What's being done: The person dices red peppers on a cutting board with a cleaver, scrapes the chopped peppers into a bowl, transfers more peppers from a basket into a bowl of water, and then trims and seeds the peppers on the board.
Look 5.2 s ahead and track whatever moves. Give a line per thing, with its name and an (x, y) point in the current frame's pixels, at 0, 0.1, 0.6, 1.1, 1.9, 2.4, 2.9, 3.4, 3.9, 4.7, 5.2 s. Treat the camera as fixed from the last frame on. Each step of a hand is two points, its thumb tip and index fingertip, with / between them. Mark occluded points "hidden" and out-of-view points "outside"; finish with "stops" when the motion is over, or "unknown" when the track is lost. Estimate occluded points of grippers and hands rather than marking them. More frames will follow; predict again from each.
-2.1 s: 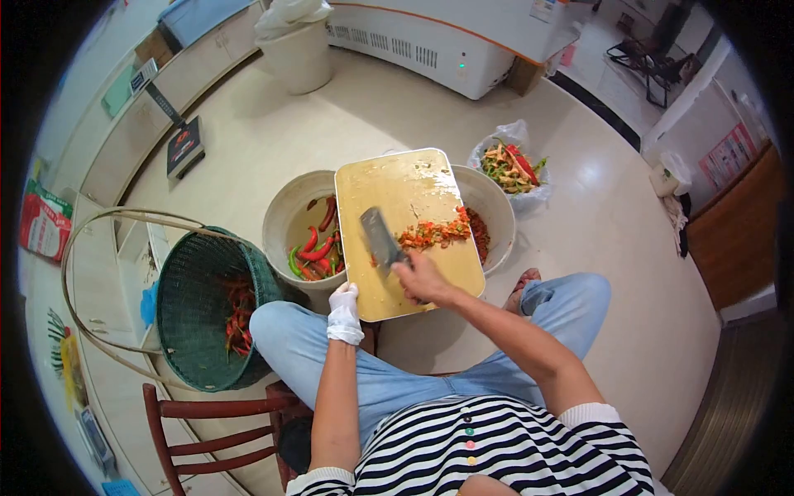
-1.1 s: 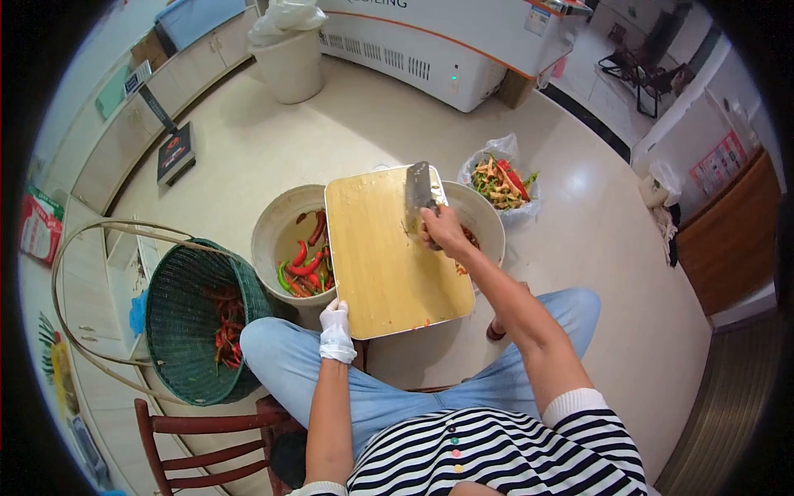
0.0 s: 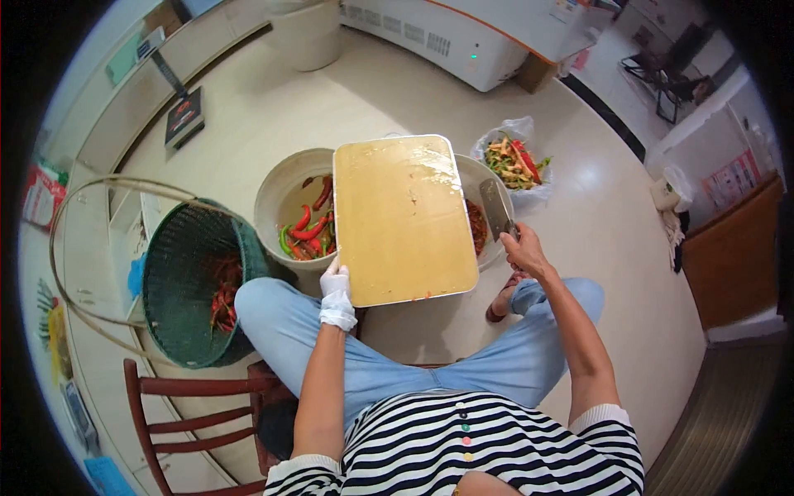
steel cleaver with dark handle: (498, 211) (483, 212) (463, 207) (458, 216) (456, 213) (452, 212) (459, 214) (469, 217) (466, 217) (455, 215) (458, 215)
white-edged wooden cutting board: (403, 221) (403, 218) (416, 210) (421, 201) stops
handful of red peppers: hidden hidden hidden hidden hidden (236, 290) (201, 265) (227, 191) (304, 200) hidden hidden
left hand: (346, 263)/(345, 250) (348, 265)/(348, 252) (367, 260)/(368, 249) (277, 196)/(279, 202) (260, 303)/(238, 282) (251, 299)/(239, 289) (215, 279)/(211, 277) (237, 219)/(230, 213) (300, 209)/(285, 203) (248, 301)/(220, 310) (252, 293)/(222, 308)
right hand: (503, 235)/(507, 234) (487, 236)/(490, 236) (471, 232)/(477, 235) (467, 244)/(473, 245) (460, 242)/(467, 244) (458, 239)/(466, 246) (466, 243)/(470, 245) (480, 247)/(486, 248) (473, 246)/(478, 246) (463, 241)/(470, 247) (465, 242)/(472, 248)

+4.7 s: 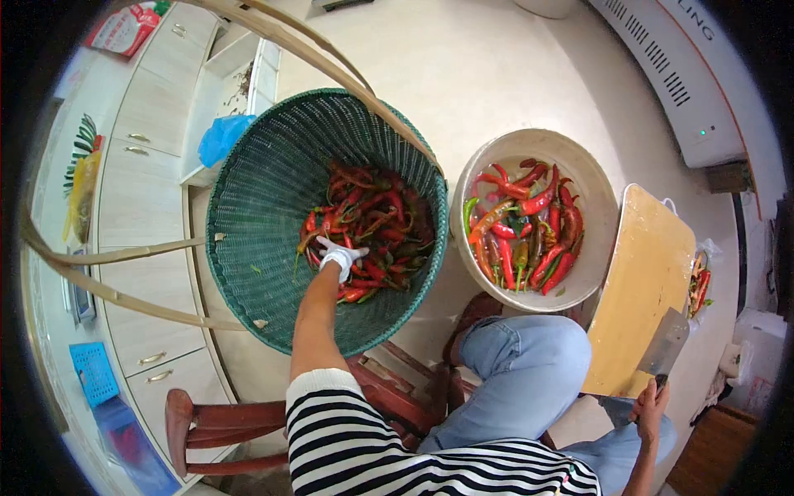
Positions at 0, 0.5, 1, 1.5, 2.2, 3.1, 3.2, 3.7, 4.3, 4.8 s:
handful of red peppers: hidden hidden (358, 243) (356, 226) (547, 222) stops
handful of red and green peppers: hidden hidden hidden hidden hidden hidden hidden (396, 222) (375, 215) (340, 203)
left hand: (366, 250)/(319, 238) (377, 245)/(326, 242) (371, 255)/(356, 242) (369, 236)/(363, 206) (595, 232)/(553, 172) (417, 220)/(366, 206) (424, 224)/(377, 200) (417, 229)/(389, 208) (381, 230)/(372, 228) (350, 275)/(348, 258)

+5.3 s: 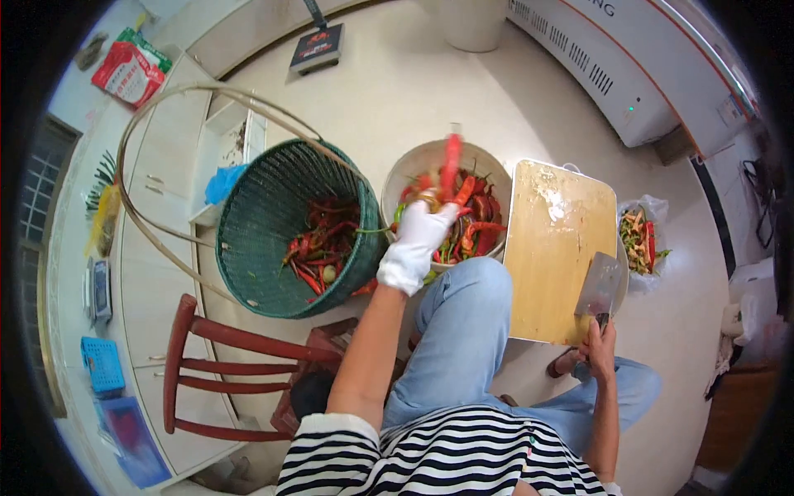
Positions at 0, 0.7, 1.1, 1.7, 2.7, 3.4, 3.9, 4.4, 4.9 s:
handful of red and green peppers: (440, 186) (449, 223) (449, 223) (449, 223) hidden hidden hidden hidden hidden
small bunch of red and brownish peppers: (365, 288) (365, 288) (393, 271) (364, 302) (449, 209) stops
handful of red peppers: hidden hidden hidden hidden hidden hidden (373, 248) (359, 248) (316, 231)
left hand: (456, 208)/(444, 199) (405, 321)/(400, 319) (414, 308)/(407, 304) (379, 311)/(377, 310) (359, 219)/(338, 226) (378, 237)/(361, 225) (378, 237)/(358, 223) (364, 240)/(353, 227) (311, 225)/(310, 213)

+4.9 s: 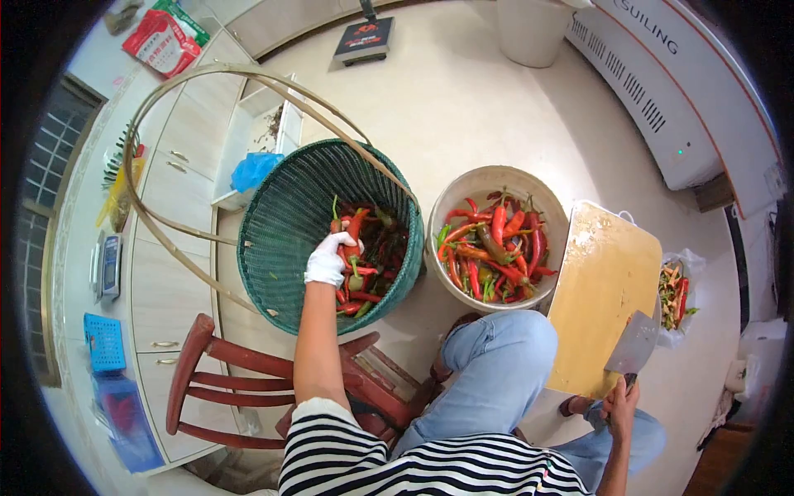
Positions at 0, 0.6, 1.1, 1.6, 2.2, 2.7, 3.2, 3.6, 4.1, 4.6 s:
handful of red peppers: (349, 238) (493, 225) (507, 227) stops
handful of long red and dark peppers: hidden hidden hidden hidden (408, 269) (387, 292) (373, 290) (361, 288) (318, 292) (449, 306)
left hand: (349, 241)/(348, 226) (483, 229)/(475, 216) (393, 282)/(375, 242) (402, 259)/(391, 256) (391, 283)/(399, 277) (394, 300)/(388, 290) (386, 303)/(378, 287) (361, 303)/(361, 273) (316, 348)/(313, 296) (434, 373)/(453, 297)

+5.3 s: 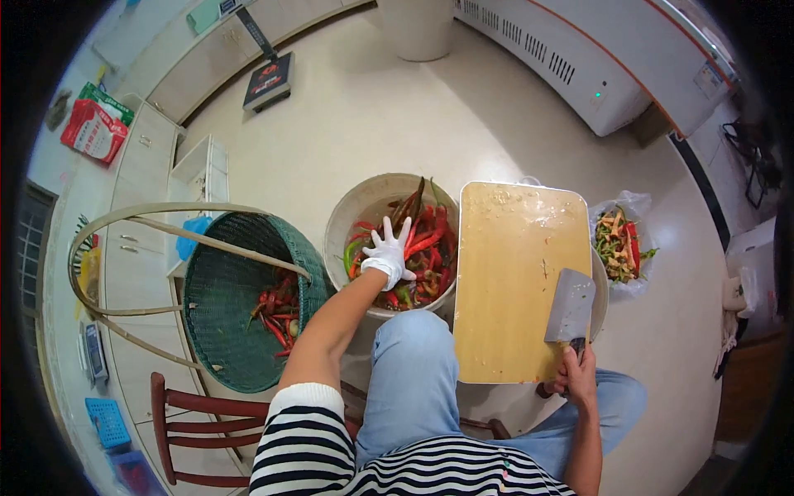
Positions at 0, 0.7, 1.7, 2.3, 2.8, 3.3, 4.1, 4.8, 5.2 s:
steel cleaver with dark handle: (571, 310) (566, 300) (569, 303) (563, 303) (560, 305) (568, 307) (599, 306) (587, 271) (585, 266)
handful of long red and dark peppers: (413, 236) (407, 252) (407, 252) (407, 252) (407, 252) (407, 252) (407, 252) hidden hidden
handful of red and brownish peppers: hidden hidden (276, 290) (287, 296) (273, 299) (243, 294) (278, 269) (422, 243) hidden
left hand: (413, 279)/(407, 219) (346, 262)/(347, 254) (301, 305)/(279, 273) (303, 301)/(292, 288) (292, 304)/(281, 296) (251, 302)/(241, 296) (299, 290)/(286, 272) (438, 271)/(430, 203) (438, 265)/(425, 243)
right hand: (568, 348)/(569, 348) (564, 338)/(567, 337) (565, 342)/(571, 346) (559, 341)/(564, 346) (557, 341)/(560, 343) (564, 344)/(566, 344) (588, 349)/(591, 346) (582, 314)/(584, 309) (581, 310)/(582, 303)

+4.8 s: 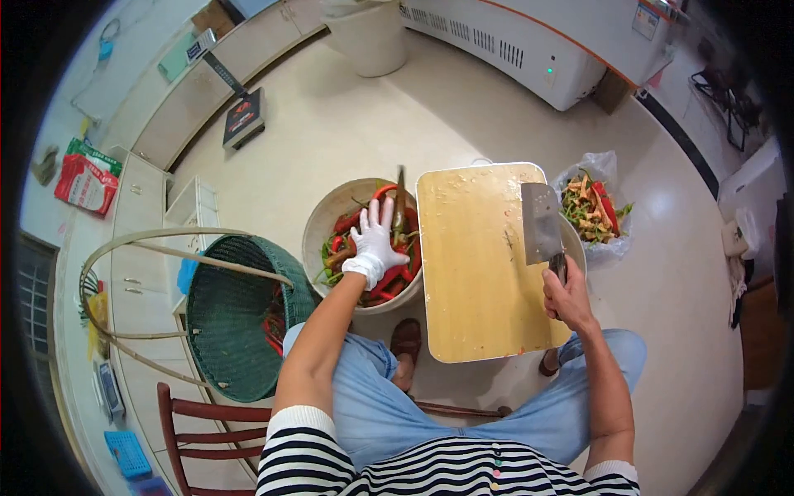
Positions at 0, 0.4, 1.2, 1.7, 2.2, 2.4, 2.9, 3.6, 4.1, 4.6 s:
steel cleaver with dark handle: (542, 228) (541, 224) (564, 229) (557, 225) (534, 223) (535, 224) (526, 225) (532, 228) (539, 235) (534, 235)
long curved red pepper: hidden hidden hidden hidden hidden hidden hidden (400, 252) (404, 238) (353, 211)
left hand: (407, 260)/(387, 199) (411, 257)/(397, 240) (414, 238)/(408, 239) (399, 254)/(395, 238) (362, 289)/(351, 268) (351, 251)/(349, 254) (394, 288)/(383, 230) (380, 256)/(377, 233) (407, 249)/(397, 235) (359, 205)/(363, 207)
right hand: (546, 271)/(549, 267) (545, 268)/(547, 262) (564, 273)/(567, 271) (560, 269)/(563, 267) (542, 265)/(545, 261) (544, 267)/(545, 262) (537, 266)/(542, 267) (543, 271)/(548, 269) (549, 278)/(555, 276) (542, 280)/(548, 280)

